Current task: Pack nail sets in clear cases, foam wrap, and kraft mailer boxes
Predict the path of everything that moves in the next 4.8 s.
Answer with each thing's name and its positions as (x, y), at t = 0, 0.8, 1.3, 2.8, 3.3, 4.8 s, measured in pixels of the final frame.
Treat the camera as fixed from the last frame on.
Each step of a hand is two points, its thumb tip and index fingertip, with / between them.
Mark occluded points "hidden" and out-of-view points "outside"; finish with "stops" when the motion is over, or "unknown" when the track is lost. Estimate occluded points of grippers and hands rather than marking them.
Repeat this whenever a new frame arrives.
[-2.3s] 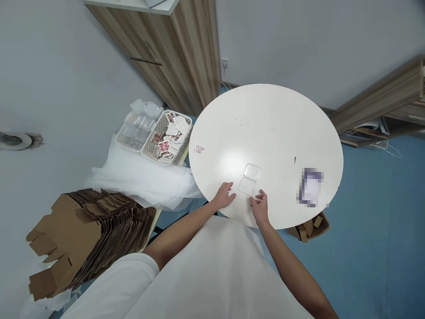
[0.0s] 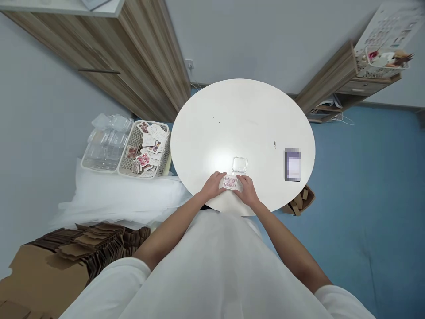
clear plastic hinged case: (240, 170) (240, 170) (240, 170) (237, 179) (238, 185) (246, 182)
card of pink press-on nails: (230, 182) (239, 179) (239, 180) (235, 188) (234, 195) (246, 183)
left hand: (225, 189)/(227, 174) (233, 187)/(235, 173) (234, 188)/(236, 173) (226, 190)/(226, 183) (224, 194)/(225, 188) (238, 188)/(236, 182)
right hand: (234, 190)/(236, 175) (242, 187)/(243, 174) (245, 187)/(242, 173) (253, 180)/(244, 176) (249, 184)/(247, 175) (254, 186)/(254, 178)

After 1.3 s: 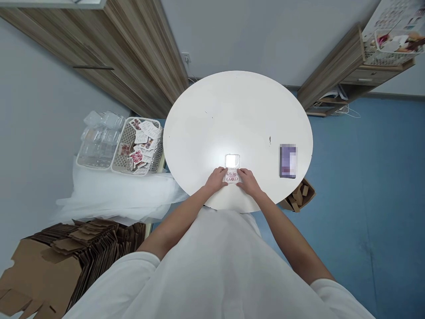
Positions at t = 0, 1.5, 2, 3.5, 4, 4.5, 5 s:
clear plastic hinged case: (232, 168) (225, 176) (225, 182) (234, 178) (236, 177) (232, 176) (202, 166)
card of pink press-on nails: (232, 176) (223, 184) (221, 191) (233, 179) (236, 178) (232, 176) (202, 166)
left hand: (227, 185)/(229, 170) (214, 187)/(215, 180) (211, 192)/(214, 185) (226, 185)/(225, 179) (230, 184)/(229, 179) (226, 187)/(223, 169) (199, 176)/(197, 163)
right hand: (239, 184)/(236, 170) (241, 177)/(234, 173) (236, 181)/(236, 172) (243, 183)/(244, 175) (244, 181)/(245, 173) (240, 178)/(243, 166) (207, 177)/(213, 159)

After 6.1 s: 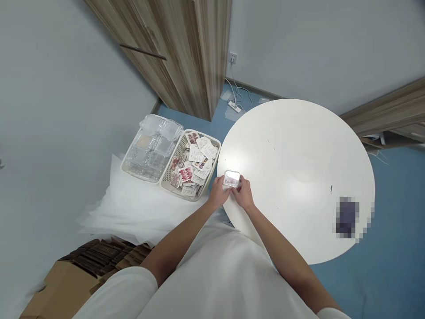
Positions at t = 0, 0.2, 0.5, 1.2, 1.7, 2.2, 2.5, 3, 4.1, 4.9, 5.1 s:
white foam wrap sheet: (149, 208) (149, 208) (149, 208) (149, 208) (149, 208) (149, 208) (149, 208) (150, 209) (142, 224) (147, 254) (158, 260)
left hand: (229, 189)/(225, 176) (228, 188)/(224, 173) (228, 190)/(221, 173) (233, 229)/(223, 212) (205, 263)/(199, 245) (185, 249)/(174, 232) (169, 221)/(169, 212) (164, 211)/(165, 210) (157, 225)/(131, 228) (157, 268)/(156, 246) (172, 269)/(180, 252)
right hand: (233, 189)/(240, 175) (232, 187)/(240, 174) (232, 189)/(243, 174) (247, 222)/(249, 204) (226, 239)/(222, 228) (190, 236)/(185, 225) (175, 216)/(168, 205) (171, 216)/(166, 217) (159, 208)/(163, 208) (196, 226)/(190, 217) (198, 235)/(197, 210)

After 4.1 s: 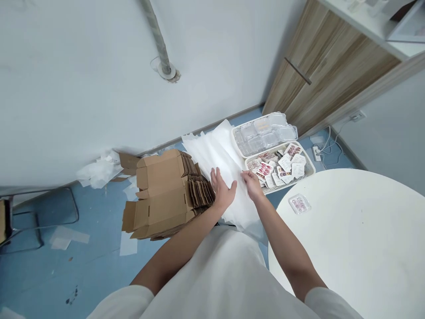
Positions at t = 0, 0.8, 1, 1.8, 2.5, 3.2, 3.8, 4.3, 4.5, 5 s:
white foam wrap sheet: (227, 173) (234, 190) (240, 199) outside outside (353, 286) (341, 276) stops
left hand: (236, 183)/(221, 169) (236, 208)/(237, 194) (243, 219)/(250, 215) outside outside (301, 279)/(303, 265) (300, 279)/(316, 267) (294, 281)/(311, 267) unknown
right hand: (243, 174)/(243, 176) (275, 210)/(263, 200) (274, 218)/(278, 201) outside outside (347, 313)/(345, 296) (320, 294)/(334, 286) unknown

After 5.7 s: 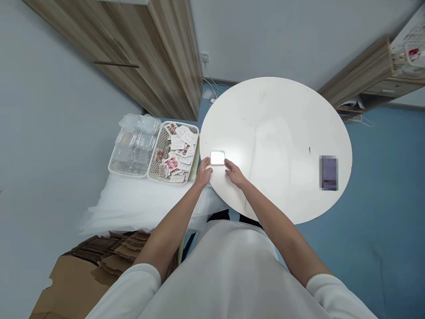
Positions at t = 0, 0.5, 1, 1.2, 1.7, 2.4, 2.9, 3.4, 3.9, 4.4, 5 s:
clear plastic hinged case: (217, 159) (265, 181) (293, 195) (300, 197) (308, 210) (308, 210) (308, 210) (308, 210) hidden hidden hidden
card of pink press-on nails: (239, 168) (259, 177) (271, 185) (272, 185) (271, 185) (271, 185) hidden hidden hidden hidden hidden
white foam wrap sheet: (271, 164) (271, 164) (271, 164) (271, 164) (271, 164) (269, 164) (267, 171) (264, 172) (266, 173) (268, 182) (265, 176)
left hand: (210, 169)/(208, 157) (248, 189)/(250, 174) (262, 198)/(264, 183) (262, 200)/(263, 186) (257, 216)/(257, 204) (248, 200)/(251, 199) (249, 195)/(249, 194) (249, 190)/(249, 184) (260, 204)/(266, 193) (264, 209)/(265, 200) (252, 186)/(247, 189)
right hand: (227, 171)/(225, 158) (270, 192)/(266, 179) (284, 200)/(276, 189) (282, 203)/(277, 193) (281, 210)/(278, 210) (289, 207)/(283, 204) (290, 203)/(288, 206) (286, 197)/(285, 190) (276, 205)/(273, 195) (279, 211)/(275, 204) (283, 188)/(280, 188)

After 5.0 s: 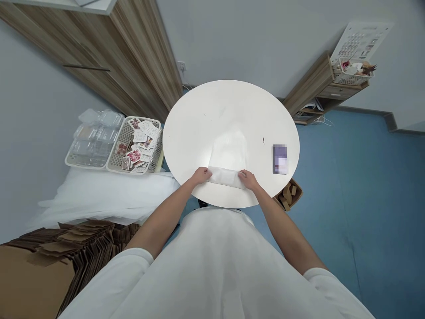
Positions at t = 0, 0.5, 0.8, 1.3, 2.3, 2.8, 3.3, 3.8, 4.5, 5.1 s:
left hand: (212, 175)/(208, 177) (221, 185)/(224, 171) (220, 192)/(225, 182) (222, 185)/(222, 183) (221, 190)/(225, 177) (219, 184)/(219, 180) (211, 175)/(207, 177) (222, 186)/(228, 173) (215, 179)/(213, 182) (207, 175)/(204, 177)
right hand: (240, 175)/(238, 176) (231, 186)/(231, 175) (232, 194)/(230, 185) (235, 184)/(233, 184) (233, 189)/(229, 179) (233, 181)/(232, 181) (241, 178)/(242, 174) (230, 186)/(227, 174) (232, 178)/(232, 179) (239, 175)/(240, 177)

